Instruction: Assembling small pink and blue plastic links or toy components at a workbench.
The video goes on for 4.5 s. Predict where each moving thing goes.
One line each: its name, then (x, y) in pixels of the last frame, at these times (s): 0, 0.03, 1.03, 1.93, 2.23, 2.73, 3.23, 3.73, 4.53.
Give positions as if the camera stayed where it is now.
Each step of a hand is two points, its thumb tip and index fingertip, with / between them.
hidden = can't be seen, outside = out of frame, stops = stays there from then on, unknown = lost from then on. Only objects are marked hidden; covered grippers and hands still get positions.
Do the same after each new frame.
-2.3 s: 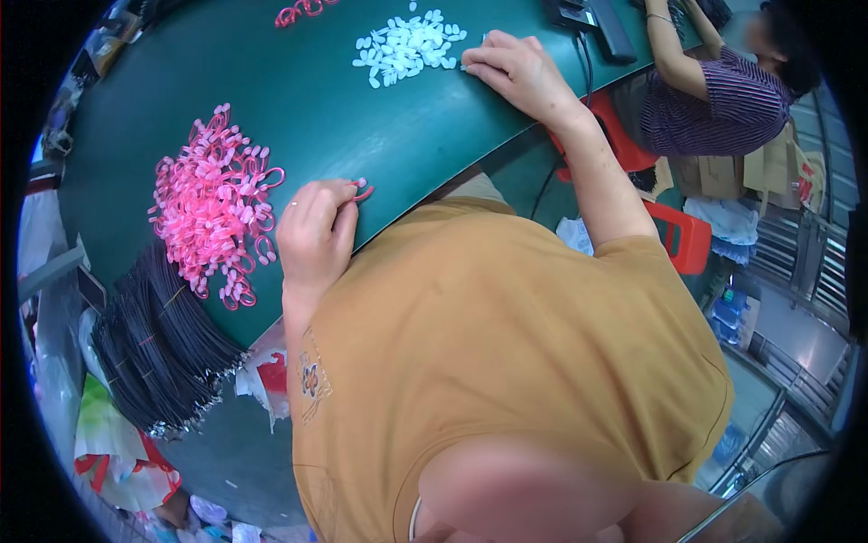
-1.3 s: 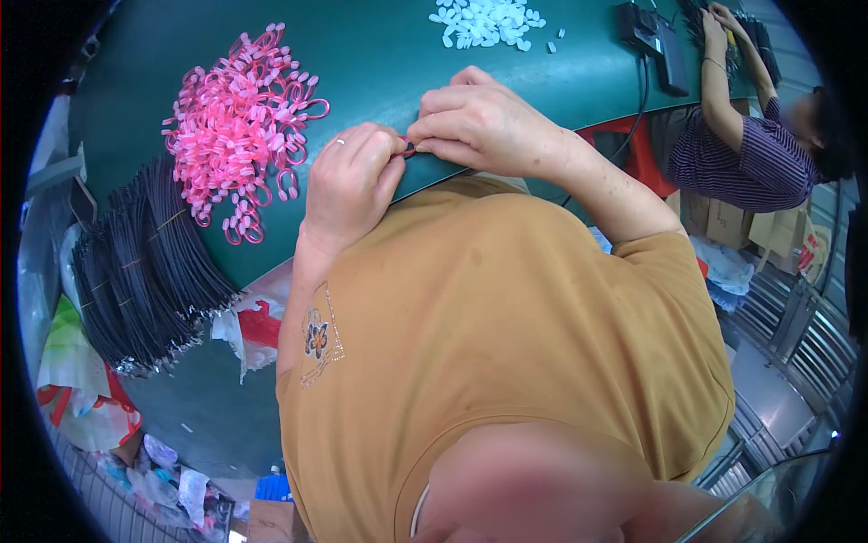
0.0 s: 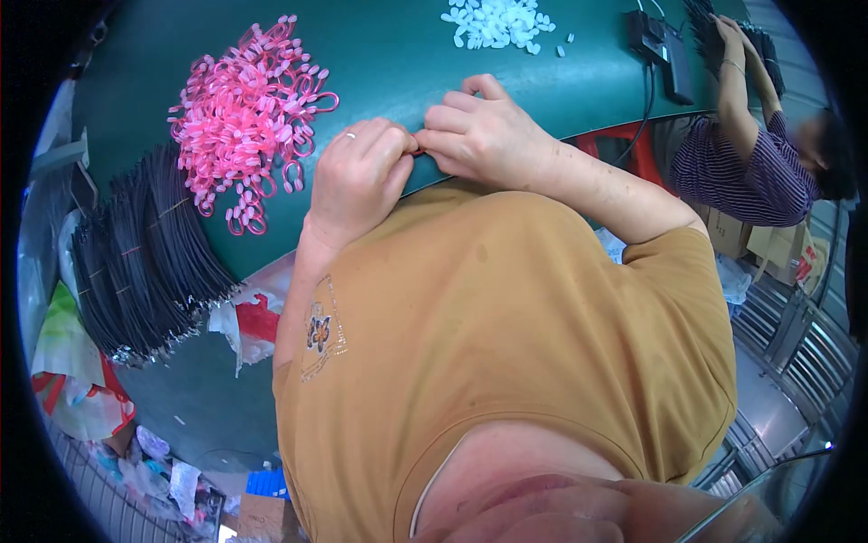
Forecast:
pink U-shaped plastic clip: hidden hidden hidden (413, 84) (386, 126) (367, 125) (386, 129) (385, 134) (368, 128)
pink U-shaped plastic clip: hidden hidden hidden (426, 64) (397, 107) (376, 123) (398, 125) outside outside
left hand: (404, 151)/(404, 149) (405, 150)/(404, 149) (387, 153)/(396, 149) (383, 125)/(376, 102) (381, 126)/(382, 106) (362, 118)/(358, 107) (376, 130)/(377, 121) (381, 129)/(382, 114) (360, 124)/(353, 110)
right hand: (435, 149)/(432, 148) (434, 148)/(433, 147) outside (428, 57)/(405, 61) (397, 103)/(392, 105) (397, 136)/(378, 124) (418, 132)/(408, 124) outside (387, 149)/(379, 119)

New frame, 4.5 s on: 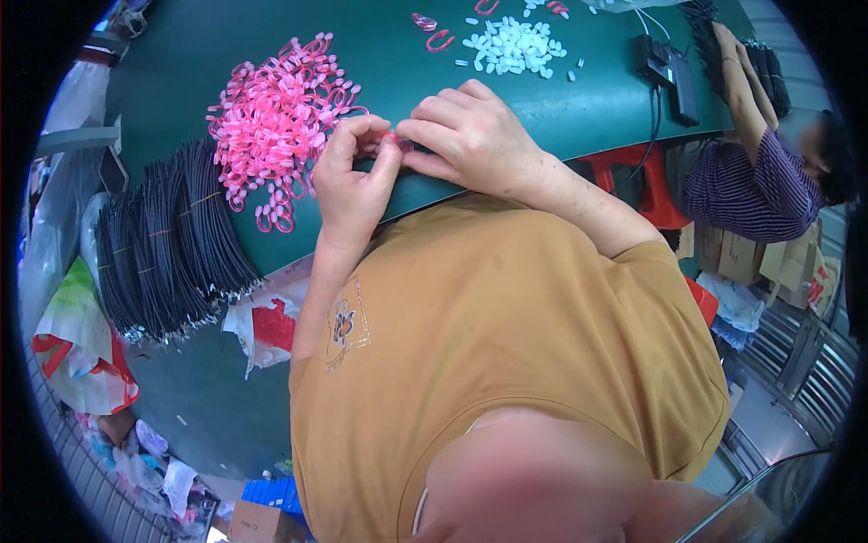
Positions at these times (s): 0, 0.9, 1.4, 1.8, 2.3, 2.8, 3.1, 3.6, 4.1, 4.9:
pink U-shaped plastic clip: (395, 141) (423, 151) (417, 148) (420, 150) (420, 151) (423, 151) (417, 153) (420, 155) stops
small pale blue plastic pad: (461, 62) (460, 64) (452, 125) (451, 124) (443, 132) (421, 141) hidden hidden hidden hidden
left hand: (387, 138)/(381, 124) (411, 149)/(419, 140) (407, 146)/(411, 137) (406, 149)/(410, 144) (407, 152)/(411, 147) (408, 153)/(411, 150) (406, 156)/(409, 153) (410, 157)/(413, 153) (409, 155)/(412, 152) (417, 158)/(419, 153)
right hand: (411, 161)/(405, 133) (471, 66)/(471, 59) (467, 127)/(456, 116) (462, 124)/(474, 121) (454, 132)/(451, 125) (430, 143)/(428, 141) (428, 148)/(432, 150) (425, 153)/(430, 152) (481, 64)/(481, 64) (478, 61)/(475, 57)

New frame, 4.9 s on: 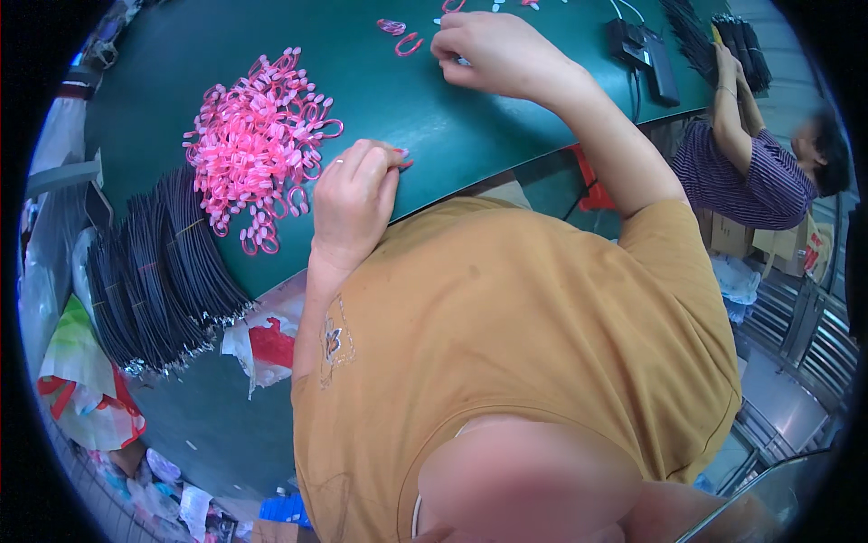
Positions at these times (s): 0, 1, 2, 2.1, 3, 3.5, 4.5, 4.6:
pink U-shaped plastic clip: (408, 45) (408, 45) (408, 45) (408, 45) (409, 45) (409, 163) stops
small pale blue plastic pad: (442, 62) (405, 156) hidden hidden hidden hidden hidden hidden
small pale blue plastic pad: hidden hidden hidden hidden hidden (413, 91) (377, 112) (377, 112)
left hand: (395, 165)/(396, 161) (389, 167)/(389, 162) (390, 169)/(388, 166) (390, 169)/(388, 167) (383, 168)/(388, 161) (391, 163)/(399, 141) (395, 168)/(399, 156) (395, 167)/(400, 155)
right hand: (448, 60)/(445, 56) (416, 156)/(405, 151) (421, 167)/(408, 163) (423, 168)/(409, 163) (409, 48)/(401, 29) (411, 146)/(394, 153) (394, 109)/(382, 104) (392, 114)/(382, 109)

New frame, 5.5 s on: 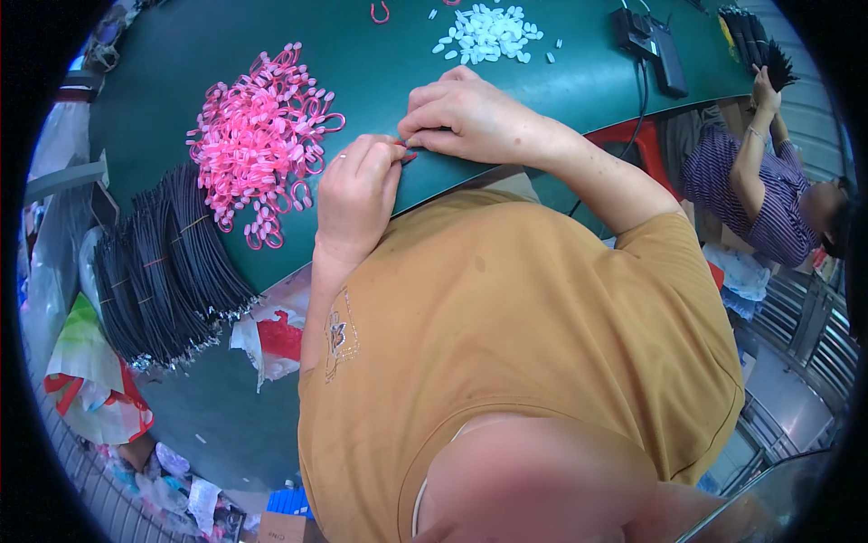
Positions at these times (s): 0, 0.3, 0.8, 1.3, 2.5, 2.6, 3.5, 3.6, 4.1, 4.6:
pink U-shaped plastic clip: (408, 153) (411, 155) (408, 154) (409, 154) (403, 155) (406, 154) (397, 160) (400, 157) (399, 160) (378, 88)
left hand: (398, 159)/(398, 155) (398, 160)/(398, 157) (393, 159)/(394, 156) (398, 159)/(398, 155) (399, 162)/(395, 161) (400, 161)/(397, 160) (382, 164)/(377, 161) (381, 163)/(379, 159) (383, 163)/(384, 160) (354, 154)/(357, 147)
right hand: (418, 142)/(411, 142) (417, 145)/(413, 144) (418, 153)/(413, 146) (453, 57)/(456, 50) (422, 164)/(414, 159) (422, 162)/(414, 157) (406, 166)/(403, 161) (404, 166)/(403, 159) (410, 166)/(408, 162) (382, 117)/(381, 112)

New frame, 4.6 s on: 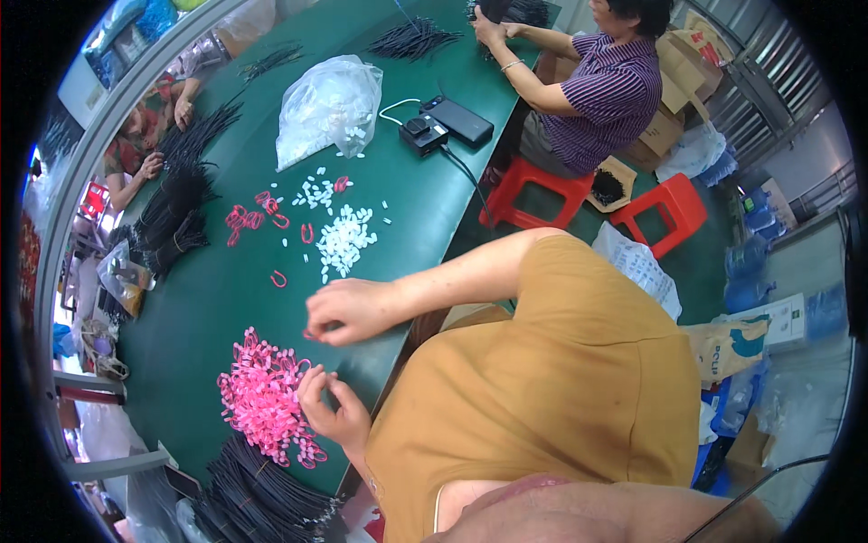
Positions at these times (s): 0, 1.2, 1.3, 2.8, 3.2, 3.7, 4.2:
pink U-shaped plastic clip: (278, 280) (278, 280) (278, 280) (269, 310) (348, 366) (349, 357) (355, 354)
left hand: (329, 378)/(325, 374) (353, 346)/(349, 343) (353, 345)/(349, 342) (358, 366)/(356, 361) (335, 371)/(315, 356) (343, 370)/(334, 365) (347, 363)/(342, 358)
right hand: (327, 346)/(325, 343) (269, 204)/(264, 187) (267, 189)/(262, 168) (278, 318)/(265, 306) (349, 364)/(330, 370) (331, 294)/(309, 300) (309, 259)/(311, 248)

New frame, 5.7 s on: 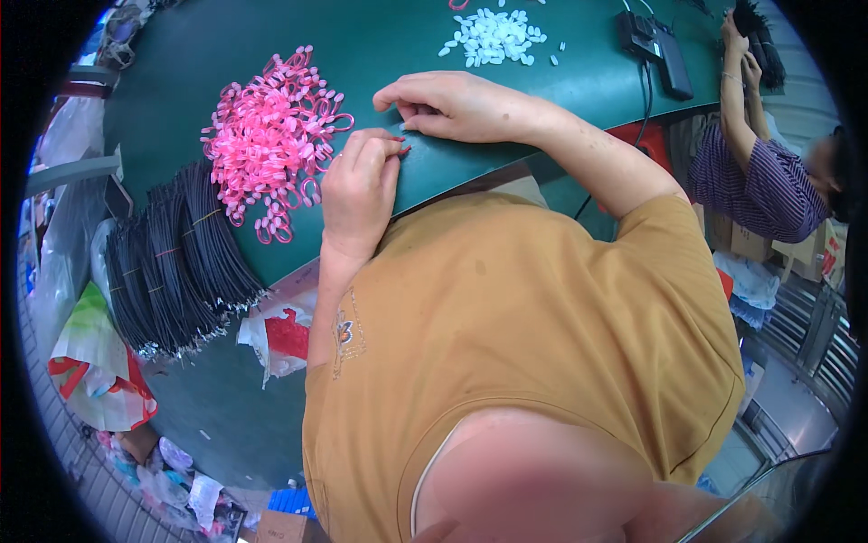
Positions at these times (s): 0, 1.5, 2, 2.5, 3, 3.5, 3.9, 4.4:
right hand: (410, 122)/(379, 106) (398, 145)/(355, 132) (401, 138)/(368, 124) (404, 142)/(404, 136) (411, 143)/(408, 137) outside outside (429, 139)/(422, 136)

